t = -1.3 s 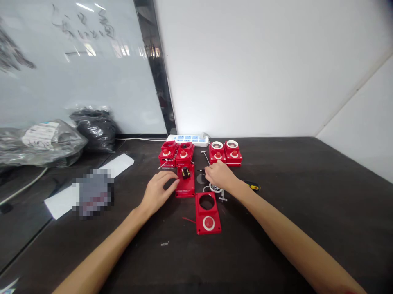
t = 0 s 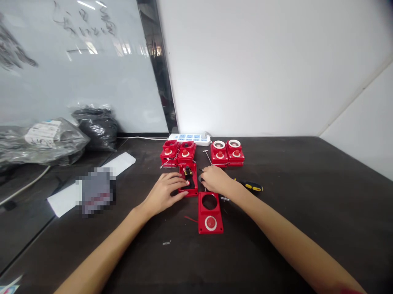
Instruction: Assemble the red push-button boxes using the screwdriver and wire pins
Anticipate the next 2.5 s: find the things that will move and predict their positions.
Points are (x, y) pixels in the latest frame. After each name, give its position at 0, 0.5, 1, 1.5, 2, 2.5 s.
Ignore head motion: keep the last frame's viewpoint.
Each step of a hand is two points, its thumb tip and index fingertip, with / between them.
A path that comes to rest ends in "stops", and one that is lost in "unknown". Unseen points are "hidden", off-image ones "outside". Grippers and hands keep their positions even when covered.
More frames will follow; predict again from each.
white plastic ring: (218, 186) (218, 186) (217, 185) (216, 185) (214, 174) (186, 182)
left hand: (187, 193)/(190, 186) (186, 193)/(186, 180) (186, 190)/(184, 177) (186, 191)/(191, 180) (188, 181)/(191, 180) (173, 176)/(175, 174)
right hand: (203, 182)/(204, 181) (204, 173)/(205, 173) (193, 179)/(193, 179) (216, 189)/(218, 184) (217, 177)/(216, 179) (191, 181)/(186, 182)

